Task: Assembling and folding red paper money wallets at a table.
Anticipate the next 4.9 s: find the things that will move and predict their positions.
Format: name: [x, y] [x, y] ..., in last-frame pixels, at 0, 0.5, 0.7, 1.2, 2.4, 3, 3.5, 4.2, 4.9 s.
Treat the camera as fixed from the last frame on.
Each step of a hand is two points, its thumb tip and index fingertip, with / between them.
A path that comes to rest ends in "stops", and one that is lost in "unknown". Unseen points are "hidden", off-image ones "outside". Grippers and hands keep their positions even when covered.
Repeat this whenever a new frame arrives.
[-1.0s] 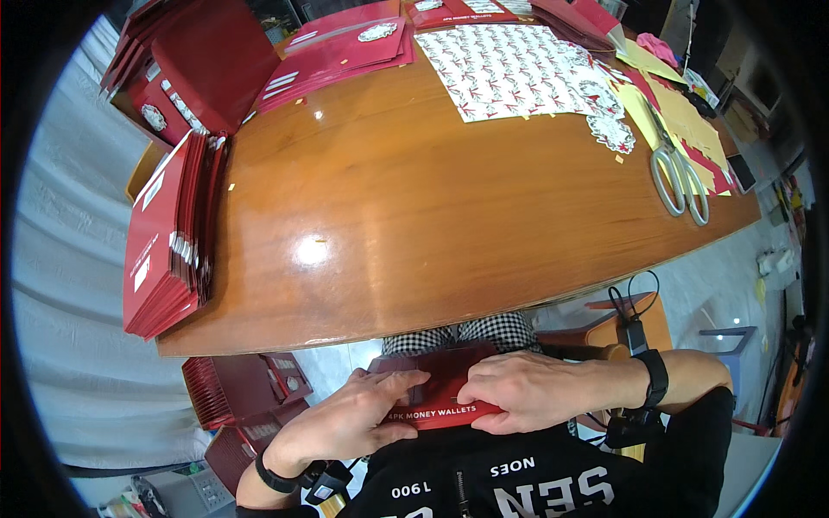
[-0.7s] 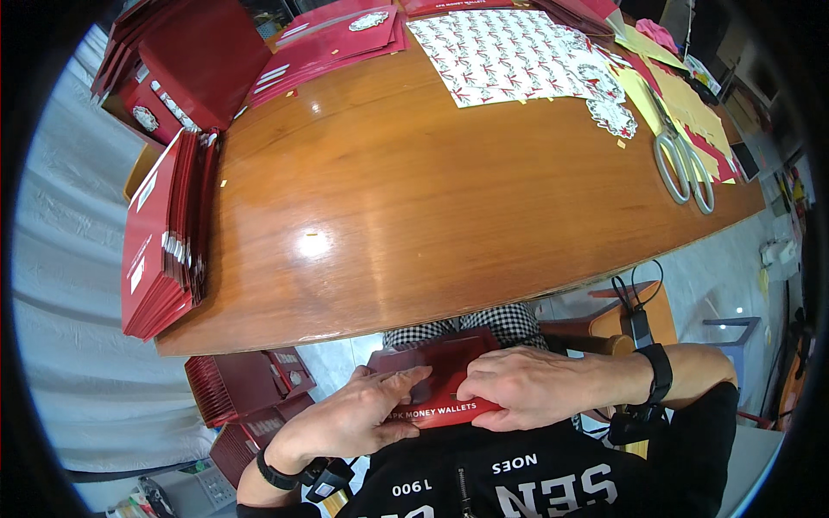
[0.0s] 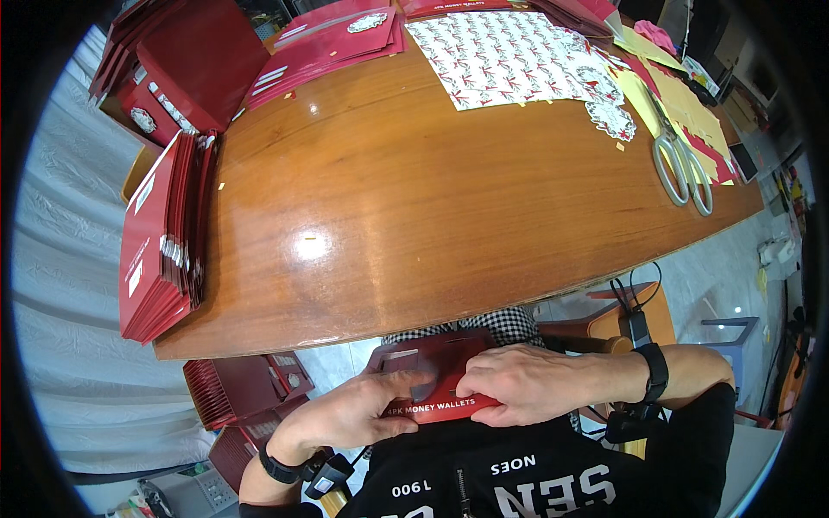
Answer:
red money wallet card package: [438, 378] [438, 378] [437, 379] [436, 375] [449, 367] [440, 365] [420, 371] stops
left hand: [415, 430]/[427, 391] [414, 436]/[419, 391] [401, 435]/[409, 392] [404, 427]/[411, 400] [390, 390]/[388, 380] [393, 383]/[395, 371] [364, 379]/[370, 355] [372, 372]/[378, 351] [371, 368]/[378, 352]
right hand: [478, 418]/[468, 392] [476, 421]/[467, 394] [483, 416]/[480, 394] [483, 412]/[476, 393] [494, 358]/[484, 356] [493, 370]/[510, 358] [499, 368]/[513, 355] [488, 368]/[505, 356] [472, 372]/[488, 361]

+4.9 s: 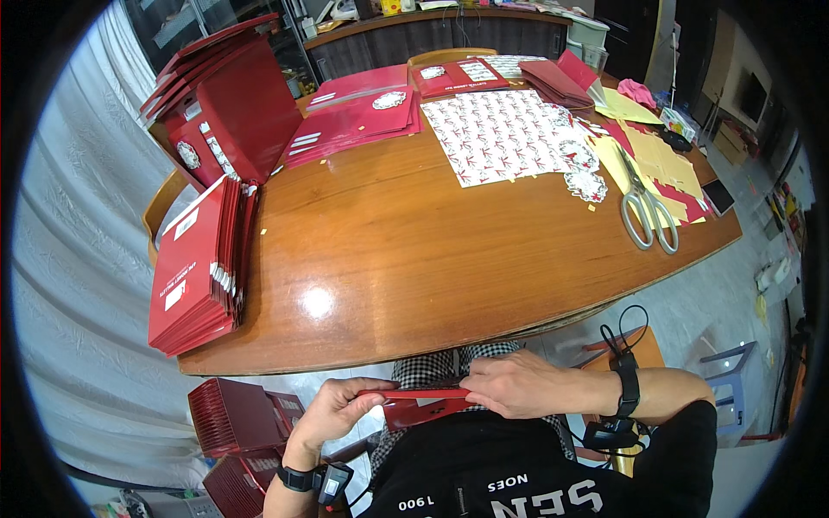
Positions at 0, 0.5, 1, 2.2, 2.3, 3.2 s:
red money wallet card package: [425, 401] [431, 398] [431, 397] [433, 259] [436, 262] [442, 290]
left hand: [383, 398]/[390, 387] [378, 398]/[386, 388] [371, 401]/[376, 387] [359, 165]/[363, 174] [367, 173]/[371, 182] [399, 233]/[400, 215]
right hand: [471, 402]/[485, 393] [486, 393]/[497, 380] [496, 388]/[503, 378] [481, 150]/[478, 157] [483, 169]/[483, 171] [468, 217]/[462, 199]

